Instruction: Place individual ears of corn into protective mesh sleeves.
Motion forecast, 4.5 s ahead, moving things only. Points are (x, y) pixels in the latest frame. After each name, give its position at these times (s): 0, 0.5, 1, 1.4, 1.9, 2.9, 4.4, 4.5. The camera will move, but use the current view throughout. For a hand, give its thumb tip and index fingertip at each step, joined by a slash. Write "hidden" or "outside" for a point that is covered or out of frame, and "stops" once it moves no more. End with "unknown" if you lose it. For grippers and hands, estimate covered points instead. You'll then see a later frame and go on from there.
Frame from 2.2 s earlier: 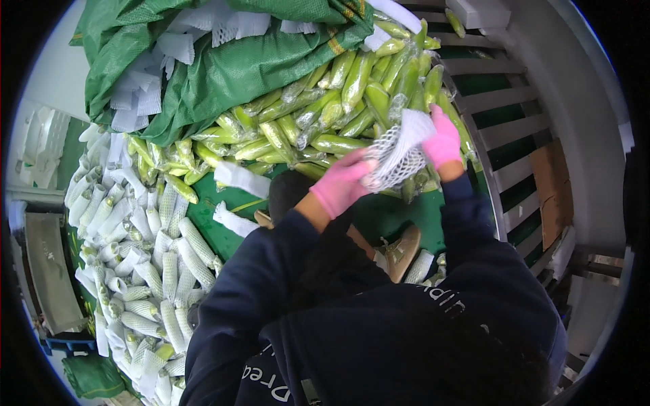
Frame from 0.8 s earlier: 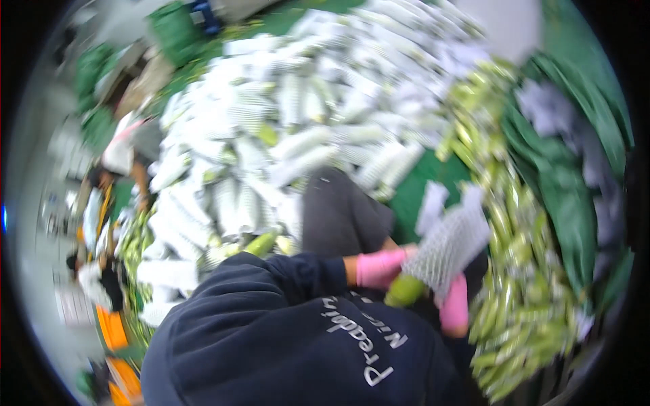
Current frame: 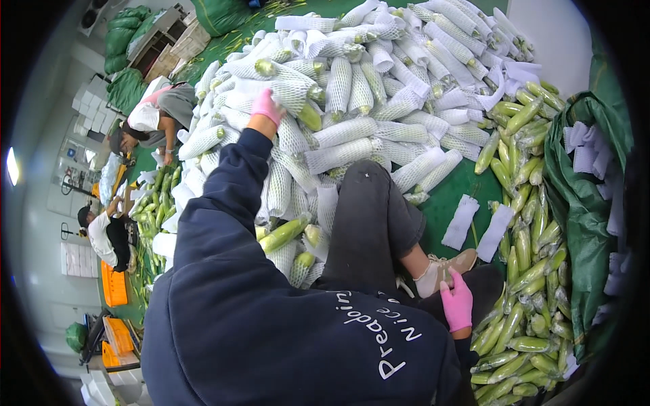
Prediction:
ear of corn in white mesh sleeve: (304, 110) (260, 98) (319, 230) (366, 249) (239, 105) hidden hidden hidden
white foam mesh sleeve: (460, 221) (460, 221) (460, 221) (460, 221) (460, 221) (438, 317) (444, 268) (440, 255)
plastic-wrapped ear of corn: hidden hidden hidden hidden hidden hidden (452, 296) (438, 290)
left hand: (267, 88)/(278, 88) (292, 97)/(268, 110) (316, 209)/(358, 212) (361, 270)/(373, 251) (224, 110)/(216, 101) (490, 293)/(488, 292) (472, 267)/(478, 275) (462, 268)/(470, 282)
right hand: (444, 285)/(450, 271) (445, 290)/(450, 278) (432, 273)/(432, 263) (443, 269)/(442, 262) (448, 258)/(450, 251) (482, 308)/(487, 305) (478, 286)/(486, 277) (482, 270)/(485, 266)

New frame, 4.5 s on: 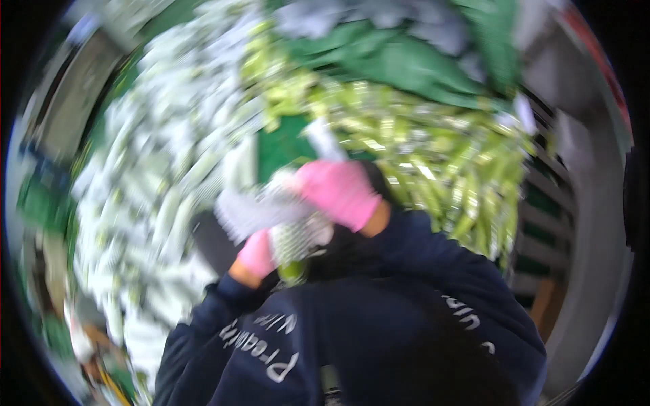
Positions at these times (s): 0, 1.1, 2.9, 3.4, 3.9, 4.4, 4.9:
white foam mesh sleeve: (324, 141) (324, 141) (402, 245) (400, 213) (298, 195) (302, 208) hidden
plastic-wrapped ear of corn: hidden hidden (399, 221) (430, 190) (297, 241) (288, 240) hidden
left hand: (285, 207)/(309, 204) (105, 277)/(105, 274) (406, 238)/(406, 234) (378, 211)/(381, 197) (280, 215)/(298, 203) (263, 246)/(278, 228) (102, 213)/(103, 205)
right hand: (299, 189)/(299, 183) (329, 194)/(323, 191) (395, 241)/(407, 238) (421, 202)/(432, 185) (280, 163)/(280, 163) (299, 226)/(291, 210) (345, 180)/(344, 170)

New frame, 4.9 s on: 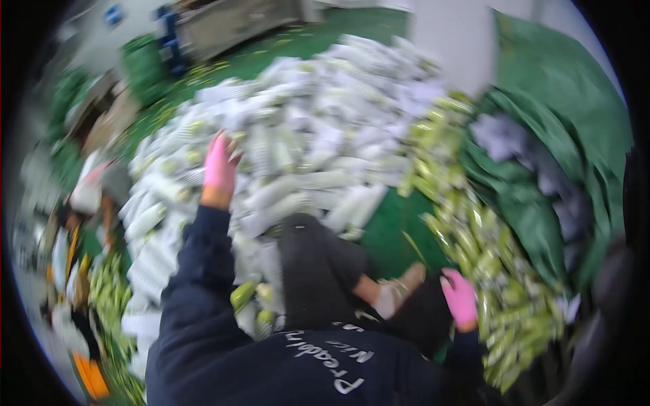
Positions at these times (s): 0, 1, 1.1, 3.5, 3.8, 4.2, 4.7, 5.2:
white foam mesh sleeve: hidden (441, 313) (447, 317) (318, 232) hidden hidden hidden hidden
white foam mesh sleeve: hidden hidden hidden hidden hidden (515, 173) (440, 324) (486, 316)
left hand: (221, 137)/(226, 131) (445, 293)/(464, 261) (456, 296)/(472, 264) (307, 240)/(321, 231) (185, 146)/(193, 140) (418, 238)/(426, 223) (477, 279)/(481, 280) (489, 298)/(487, 307)
right hand: (445, 281)/(448, 273) (449, 259)/(441, 245) (467, 274)/(455, 263) (425, 282)/(419, 277) (453, 263)/(450, 257) (514, 192)/(516, 180) (461, 302)/(466, 297) (499, 318)/(509, 319)

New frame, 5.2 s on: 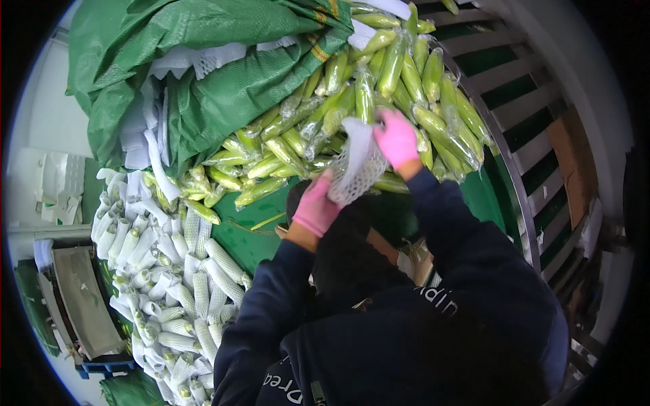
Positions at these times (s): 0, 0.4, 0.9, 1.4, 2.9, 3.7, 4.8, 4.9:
white foam mesh sleeve: (355, 162) (325, 177) (288, 274) (189, 357) hidden hidden hidden hidden
plastic-wrapped ear of corn: (365, 99) (338, 125) (282, 293) (194, 369) hidden hidden hidden hidden
white foam mesh sleeve: (160, 165) (160, 165) (160, 165) (154, 180) (366, 217) (274, 279) hidden hidden
plastic-wrapped ear of corn: hidden hidden hidden hidden (367, 189) (295, 296) hidden hidden
left hand: (323, 168)/(341, 163) (309, 187)/(312, 180) (275, 298)/(310, 272) (190, 366)/(190, 347) (347, 215)/(351, 211) (259, 278)/(275, 259) (204, 328)/(198, 321) (232, 314)/(229, 306)
right hand: (370, 136)/(380, 118) (337, 148)/(347, 126) (274, 226)/(281, 231) (194, 211)/(181, 208) (373, 206)/(377, 197) (268, 234)/(265, 218) (263, 207)/(262, 203) (242, 167)/(239, 159)

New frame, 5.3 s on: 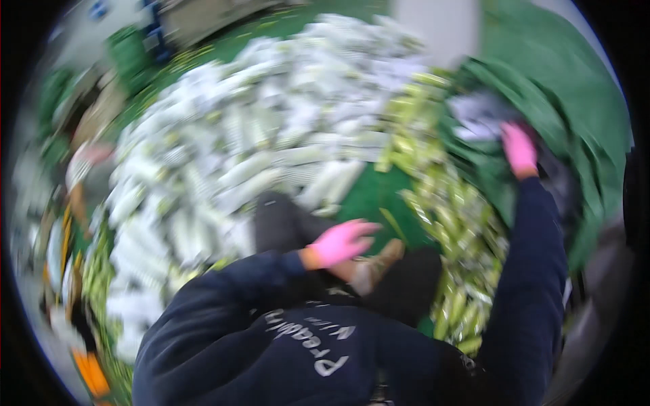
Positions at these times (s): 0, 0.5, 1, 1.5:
left hand: (364, 242)/(373, 225) (411, 252)/(419, 239) (399, 246)/(408, 238) (420, 219)/(421, 195)
right hand: (501, 133)/(496, 123) (517, 131)/(511, 114) (524, 139)/(525, 134) (410, 242)/(407, 218)

